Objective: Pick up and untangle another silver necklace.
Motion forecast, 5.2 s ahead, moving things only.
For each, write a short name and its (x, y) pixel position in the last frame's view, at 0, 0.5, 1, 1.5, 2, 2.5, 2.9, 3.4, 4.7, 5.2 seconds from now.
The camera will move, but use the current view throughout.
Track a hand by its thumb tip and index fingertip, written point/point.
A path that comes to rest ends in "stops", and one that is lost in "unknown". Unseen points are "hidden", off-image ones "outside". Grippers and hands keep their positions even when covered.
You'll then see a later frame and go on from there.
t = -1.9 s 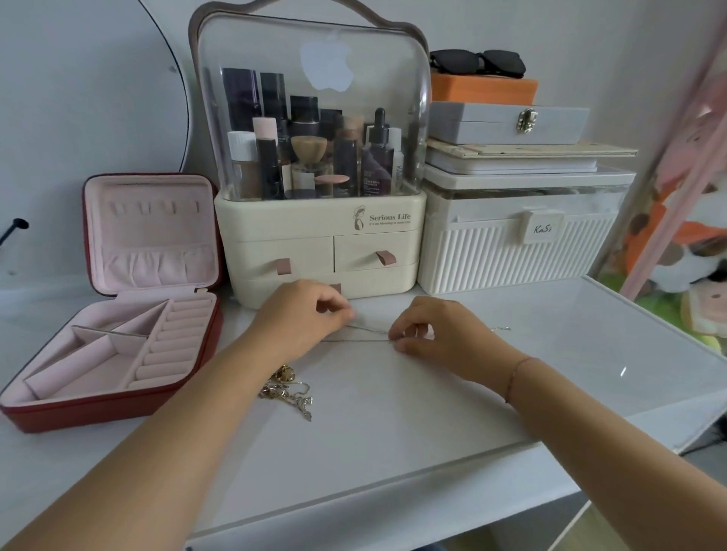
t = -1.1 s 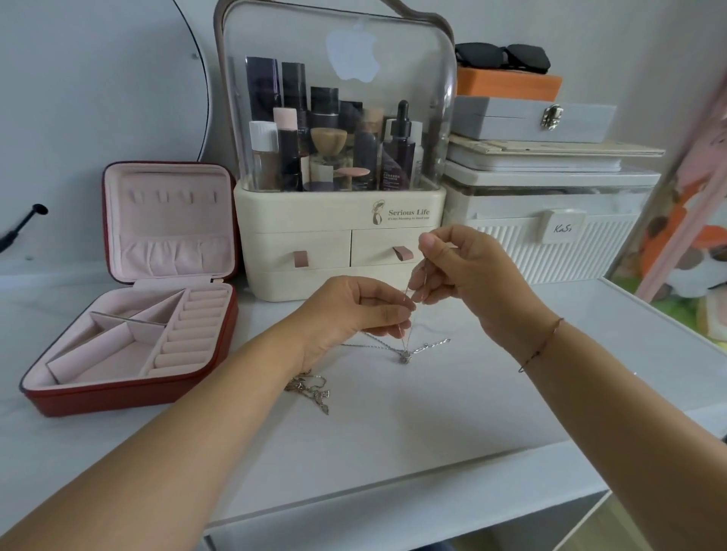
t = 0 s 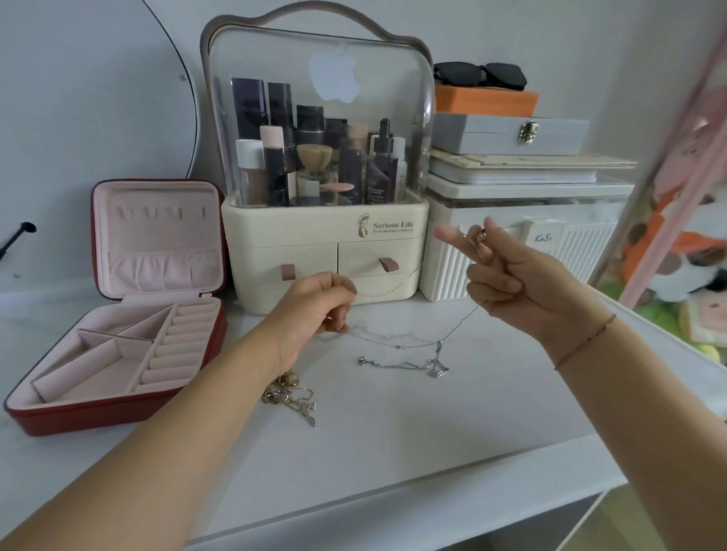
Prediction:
thin silver pendant necklace: (432, 345) (423, 332) (409, 302) (407, 302) (404, 306) (397, 320) (381, 337) (377, 337) (363, 355) (382, 344)
left hand: (349, 296)/(356, 295) (394, 330)/(390, 333) (405, 319)/(414, 310) (406, 325)/(412, 324) (417, 327)/(422, 327) (392, 302)/(404, 302) (384, 294)/(386, 297) (373, 296)/(379, 301) (348, 297)/(353, 303) (382, 300)/(385, 313)
right hand: (482, 219)/(480, 236) (418, 158)/(430, 194) (410, 79)/(417, 113) (405, 109)/(406, 145) (400, 103)/(395, 127) (429, 203)/(419, 204) (388, 312)/(386, 320) (380, 304)/(379, 312) (368, 360)/(371, 352) (377, 310)/(375, 314)

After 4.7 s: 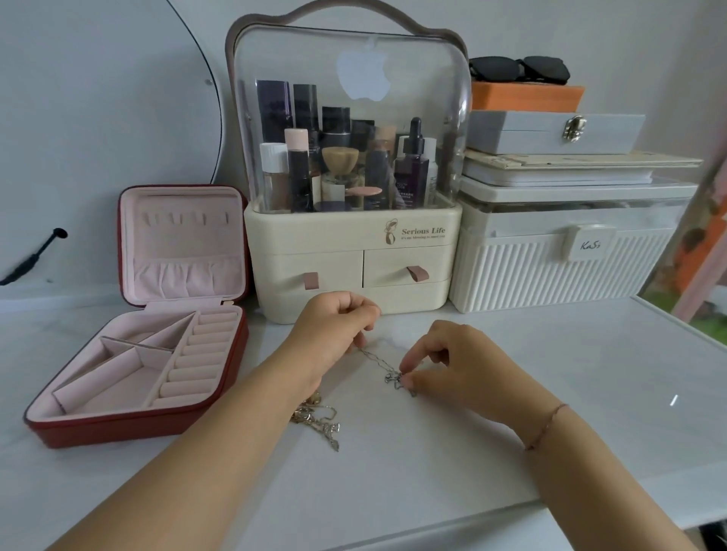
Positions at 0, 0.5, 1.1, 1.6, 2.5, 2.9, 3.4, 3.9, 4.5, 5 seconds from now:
thin silver pendant necklace: (391, 371) (412, 361) (403, 351) (409, 344) (408, 349) (396, 343) (393, 354) (395, 358) (401, 335) (404, 337)
left hand: (375, 308)/(380, 314) (412, 313)/(415, 326) (394, 289)/(386, 299) (369, 269)/(362, 292) (412, 314)/(411, 315) (385, 285)/(380, 287) (377, 278)/(383, 291) (391, 284)/(396, 302) (366, 261)/(367, 271) (366, 261)/(361, 272)
right hand: (395, 377)/(399, 368) (406, 323)/(403, 328) (404, 302)/(407, 308) (427, 278)/(411, 280) (419, 276)/(415, 288) (426, 275)/(407, 270) (414, 315)/(409, 328) (399, 305)/(387, 320) (427, 282)/(435, 294) (509, 264)/(503, 264)

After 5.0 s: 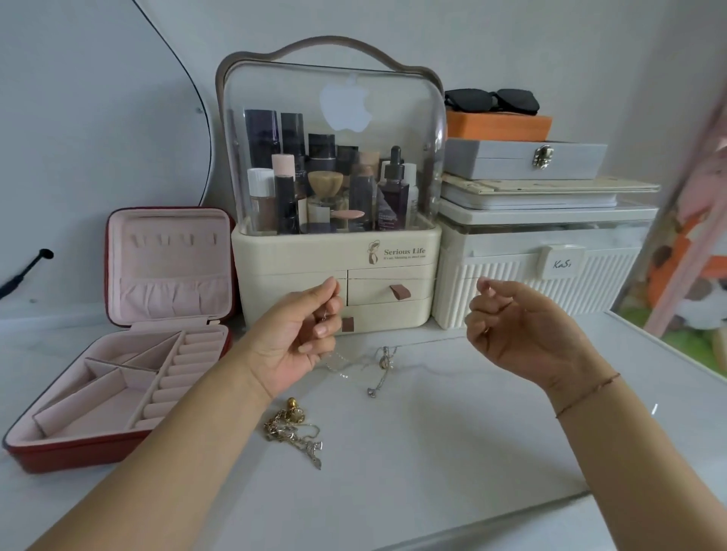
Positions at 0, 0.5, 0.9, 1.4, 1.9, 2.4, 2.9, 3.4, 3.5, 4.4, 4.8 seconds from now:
thin silver pendant necklace: (384, 354) (384, 361) (393, 356) (402, 294) (406, 314) (406, 378) (398, 377) (386, 386) (386, 386) (383, 425) (383, 427)
left hand: (346, 283)/(343, 292) (361, 249)/(368, 253) (390, 239)/(401, 245) (328, 278)/(337, 291) (312, 301)/(319, 316) (407, 319)/(416, 314) (394, 329)/(402, 334) (389, 307)/(396, 325) (386, 306)/(395, 321) (390, 467)/(387, 438) (384, 398)/(386, 402)
right hand: (482, 284)/(478, 284) (412, 367)/(404, 364) (376, 321)/(377, 328) (467, 267)/(476, 292) (464, 296)/(446, 295) (405, 334)/(400, 323) (406, 338)/(400, 324) (394, 327)/(391, 330) (391, 328)/(393, 325) (406, 426)/(404, 423) (376, 436)/(379, 415)

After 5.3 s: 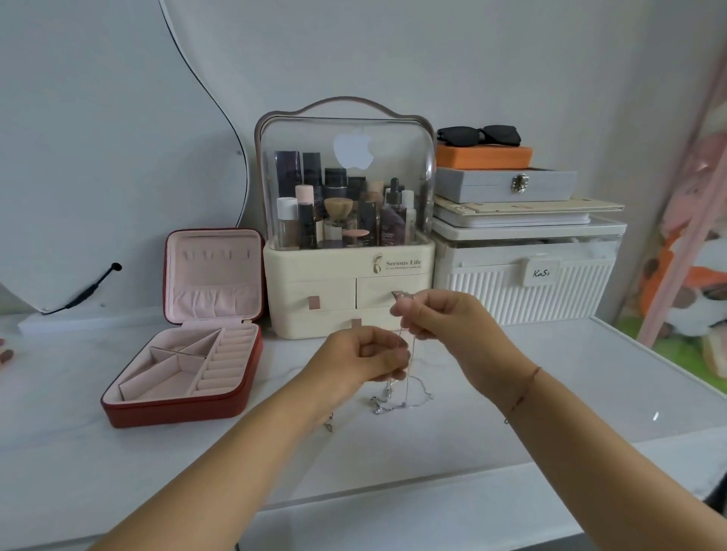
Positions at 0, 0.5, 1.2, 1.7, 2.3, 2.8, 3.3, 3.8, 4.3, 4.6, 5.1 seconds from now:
thin silver pendant necklace: (403, 384) (402, 378) (392, 324) (392, 345) (384, 383) (368, 370) (389, 357) (383, 362) (388, 353) (387, 356) (382, 360)
left hand: (405, 349)/(405, 348) (384, 332)/(396, 341) (329, 299)/(334, 311) (331, 299)/(347, 291) (321, 319)/(337, 304) (358, 310)/(379, 299) (357, 311)/(365, 302) (380, 342)/(377, 330) (380, 334)/(386, 325) (361, 315)/(367, 319) (375, 314)/(373, 336)
right hand: (397, 301)/(395, 318) (447, 277)/(429, 289) (524, 286)/(514, 286) (523, 315)/(507, 306) (496, 344)/(480, 338) (376, 378)/(372, 368) (375, 335)/(374, 339) (375, 328)/(385, 333) (391, 302)/(379, 307) (388, 305)/(362, 302) (384, 306)/(356, 306)

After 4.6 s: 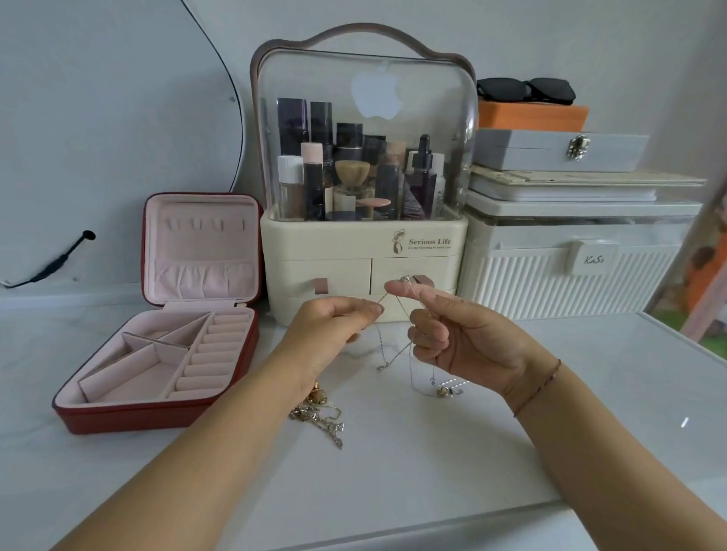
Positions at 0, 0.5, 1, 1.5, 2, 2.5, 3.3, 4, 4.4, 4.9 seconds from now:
thin silver pendant necklace: (410, 354) (404, 361) (408, 323) (409, 330) (413, 342) (392, 367) (400, 344) (393, 350) stops
left hand: (379, 304)/(385, 308) (397, 304)/(393, 330) (337, 271)/(344, 276) (361, 304)/(372, 303) (365, 311)/(370, 317) (360, 313)/(366, 318) (363, 305)/(369, 302) (389, 311)/(395, 313) (375, 311)/(380, 313) (370, 293)/(380, 305)
right hand: (415, 294)/(381, 288) (411, 294)/(374, 293) (464, 257)/(462, 273) (484, 256)/(475, 253) (464, 268)/(448, 256) (422, 330)/(417, 327) (392, 278)/(394, 284) (385, 275)/(388, 284) (408, 271)/(416, 280) (386, 302)/(382, 300)

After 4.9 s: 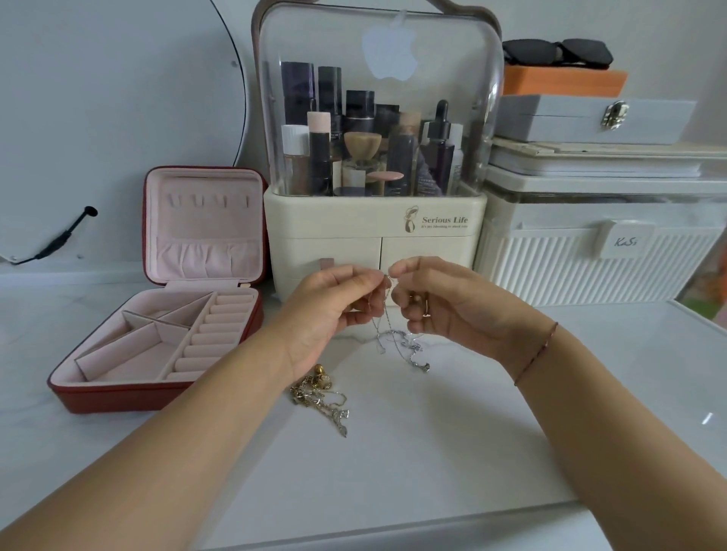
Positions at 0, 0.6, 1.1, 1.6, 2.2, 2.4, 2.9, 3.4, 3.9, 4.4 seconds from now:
thin silver pendant necklace: (400, 337) (404, 335) (406, 321) (398, 332) (387, 334) (386, 334) (387, 335) (388, 337) (387, 335) (387, 323)
left hand: (380, 275)/(391, 287) (381, 281)/(389, 294) (364, 291)/(364, 286) (401, 286)/(400, 275) (379, 276)/(397, 287) (387, 279)/(394, 282) (384, 281)/(389, 288) (368, 271)/(374, 281) (378, 287)/(389, 282) (351, 248)/(377, 229)
right hand: (396, 284)/(392, 282) (397, 282)/(404, 286) (419, 252)/(424, 259) (397, 276)/(402, 278) (402, 273)/(405, 275) (391, 279)/(395, 280) (392, 286)/(397, 290) (397, 298)/(395, 298) (410, 272)/(409, 272) (399, 284)/(391, 275)

